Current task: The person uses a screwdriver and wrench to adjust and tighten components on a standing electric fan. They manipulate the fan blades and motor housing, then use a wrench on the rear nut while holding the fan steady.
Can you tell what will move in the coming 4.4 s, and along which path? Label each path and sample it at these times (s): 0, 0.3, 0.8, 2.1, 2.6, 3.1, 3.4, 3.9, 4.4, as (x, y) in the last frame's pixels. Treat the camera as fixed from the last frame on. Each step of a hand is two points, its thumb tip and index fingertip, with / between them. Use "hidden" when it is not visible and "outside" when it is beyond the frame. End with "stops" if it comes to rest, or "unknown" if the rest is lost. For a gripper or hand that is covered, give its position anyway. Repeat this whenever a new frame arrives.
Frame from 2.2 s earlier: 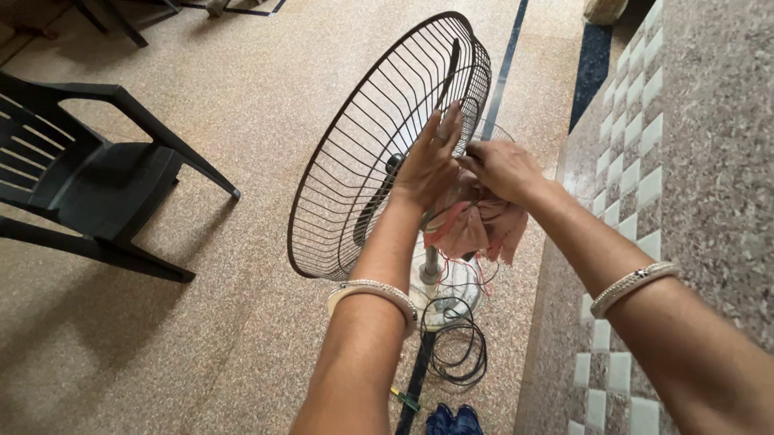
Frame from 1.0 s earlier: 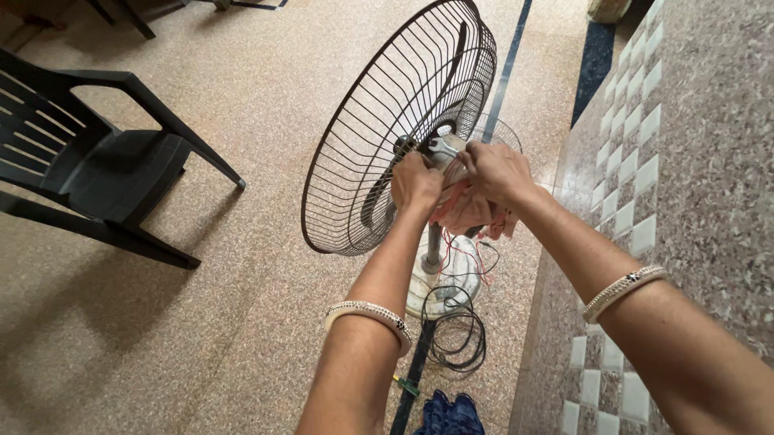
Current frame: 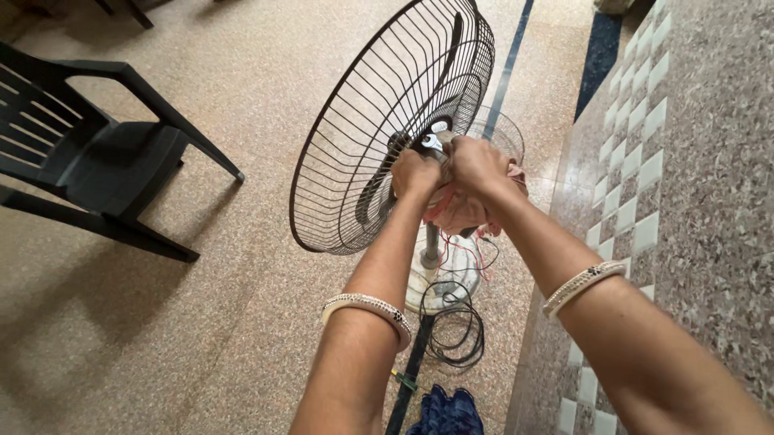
silver open-end wrench: (443, 147) (443, 145) (440, 146) (434, 156) (429, 152) (426, 157) (436, 156) (454, 153) (439, 150)
standing fan with black wire guard: (428, 155) (429, 154) (429, 153) (421, 164) stops
left hand: (431, 157)/(423, 164) (439, 150)/(425, 163) (439, 151)/(437, 167) (464, 188)/(444, 184) (443, 195)/(414, 173) (452, 182)/(423, 176) (454, 196)/(425, 166) (436, 157)/(415, 170) (435, 178)/(418, 178)
right hand: (451, 151)/(456, 164) (445, 155)/(444, 158) (452, 147)/(449, 137) (473, 195)/(450, 168) (452, 176)/(438, 161) (435, 159)/(415, 166) (441, 169)/(425, 168) (463, 157)/(461, 152) (440, 146)/(442, 143)

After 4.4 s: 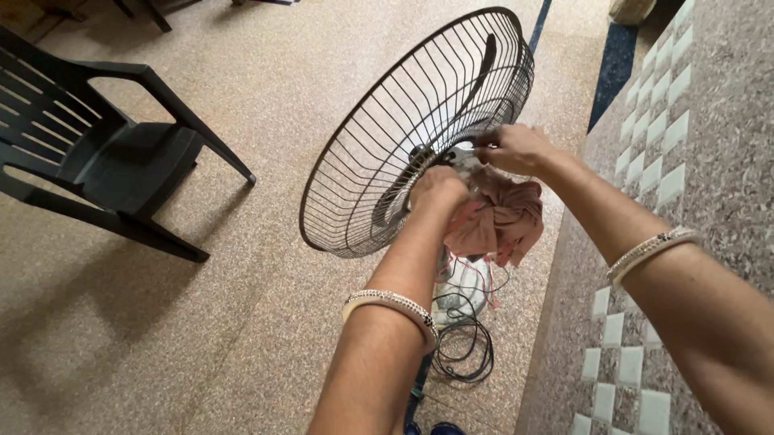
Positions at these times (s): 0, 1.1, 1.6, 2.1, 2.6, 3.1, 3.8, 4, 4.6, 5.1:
silver open-end wrench: (472, 156) (458, 152) (458, 147) (460, 146) (464, 147) (470, 145) (472, 137) (483, 135) stops
standing fan with black wire guard: (450, 169) (443, 166) (443, 160) (446, 161) (450, 160) stops
left hand: (470, 183)/(451, 183) (473, 183)/(430, 178) (471, 174)/(434, 174) (476, 187)/(442, 171) (435, 157)/(457, 166) (469, 182)/(454, 171) (483, 173)/(462, 169) (483, 173)/(468, 170) (481, 174)/(472, 175) (481, 174)/(465, 181)
right hand: (474, 152)/(475, 149) (462, 150)/(473, 153) (458, 145)/(479, 159) (468, 153)/(476, 173) (471, 157)/(473, 139) (468, 152)/(484, 165) (472, 149)/(489, 157) (485, 148)/(502, 151) (487, 158)/(500, 149) (497, 143)/(512, 140)

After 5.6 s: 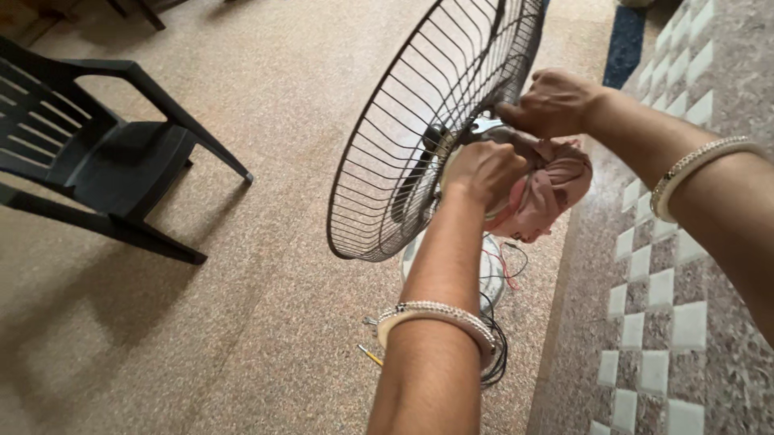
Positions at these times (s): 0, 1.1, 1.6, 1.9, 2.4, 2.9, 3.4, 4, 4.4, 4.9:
silver open-end wrench: (495, 123) (516, 126) (499, 143) (502, 143) (508, 146) (500, 142) (497, 142) (499, 135) (493, 129) (510, 126)
left hand: (502, 176)/(491, 183) (505, 184)/(495, 160) (498, 181)/(492, 168) (500, 181)/(492, 176) (488, 134)/(487, 103) (470, 105)/(512, 42) (488, 86)/outside (483, 95)/(445, 7) (478, 103)/outside (477, 93)/outside
right hand: (509, 122)/(522, 112) (536, 135)/(549, 147) (506, 153)/(527, 176) (505, 150)/(531, 174) (503, 152)/(522, 168) (500, 150)/(499, 129) (501, 151)/(498, 132) (512, 146)/(536, 138) (510, 136)/(522, 133) (525, 131)/(540, 155)

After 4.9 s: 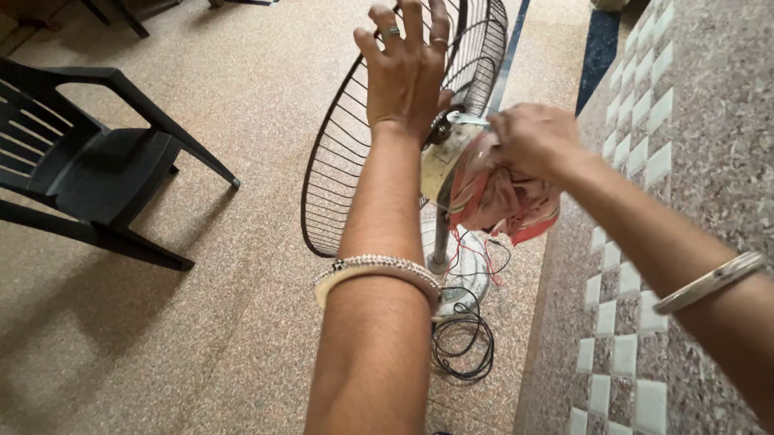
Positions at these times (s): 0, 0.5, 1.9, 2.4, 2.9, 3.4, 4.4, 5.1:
silver open-end wrench: (478, 121) (458, 142) (455, 131) (462, 115) (492, 92) (451, 141) (443, 136) (484, 97)
left hand: (442, 90)/outside (428, 84)/outside (430, 71)/(445, 7) (433, 64)/(445, 2) (428, 59)/(441, 0) (428, 58)/outside (429, 61)/(444, 4) (425, 59)/(437, 0)
right hand: (491, 125)/(508, 148) (471, 146)/(477, 160) (452, 148)/(459, 150) (464, 124)/(476, 115) (506, 98)/(523, 103) (449, 148)/(453, 141) (437, 149)/(431, 161) (480, 116)/(493, 127)

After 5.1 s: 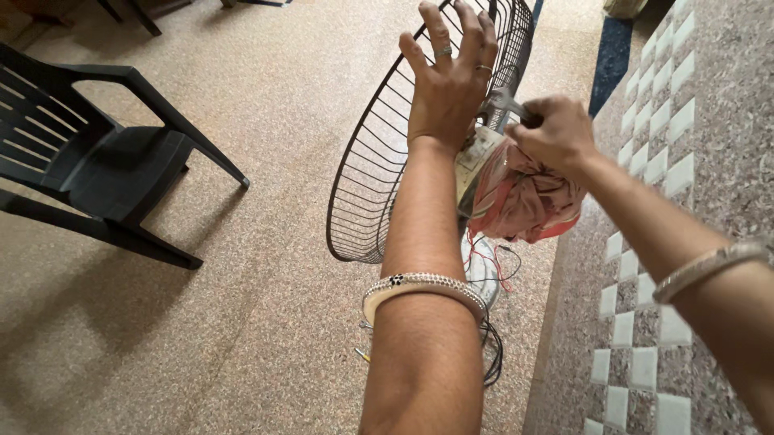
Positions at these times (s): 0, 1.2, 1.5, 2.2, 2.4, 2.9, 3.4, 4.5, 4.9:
silver open-end wrench: (515, 108) (487, 129) (487, 133) (484, 131) (484, 133) stops
left hand: (460, 68)/(479, 11) (465, 129)/(484, 19) (466, 124)/(485, 20) (463, 114)/(484, 19) (472, 109)/(484, 17) (470, 111)/(488, 16) (467, 113)/(487, 22) (461, 118)/(486, 25) (471, 123)/(484, 26)
right hand: (511, 126)/(523, 138) (468, 142)/(483, 121) (468, 140)/(481, 119) (469, 140)/(479, 131) (472, 140)/(481, 130) (471, 142)/(477, 130) (481, 145)/(474, 130) (473, 144)/(474, 131) (473, 138)/(473, 132)

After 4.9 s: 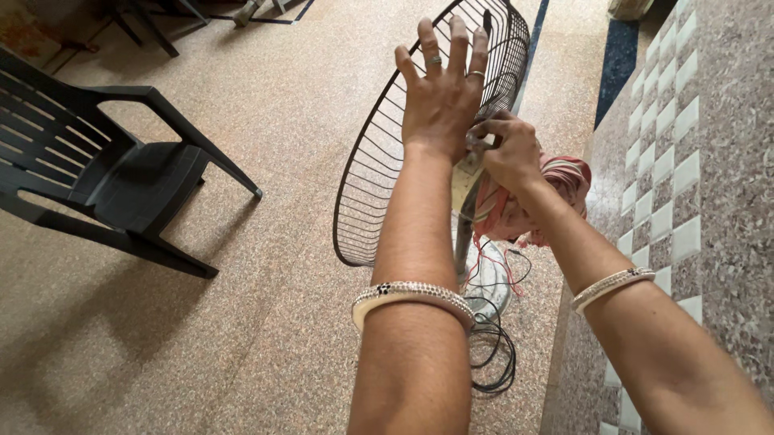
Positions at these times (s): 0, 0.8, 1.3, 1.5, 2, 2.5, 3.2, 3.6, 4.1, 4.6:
left hand: (466, 129)/(474, 36) (447, 116)/(477, 33) (450, 117)/(481, 33) (451, 127)/(479, 37) (450, 121)/(478, 35) (447, 118)/(480, 32) (447, 118)/(478, 34) (449, 111)/(478, 35) (465, 122)/(475, 36) (457, 118)/(476, 32)

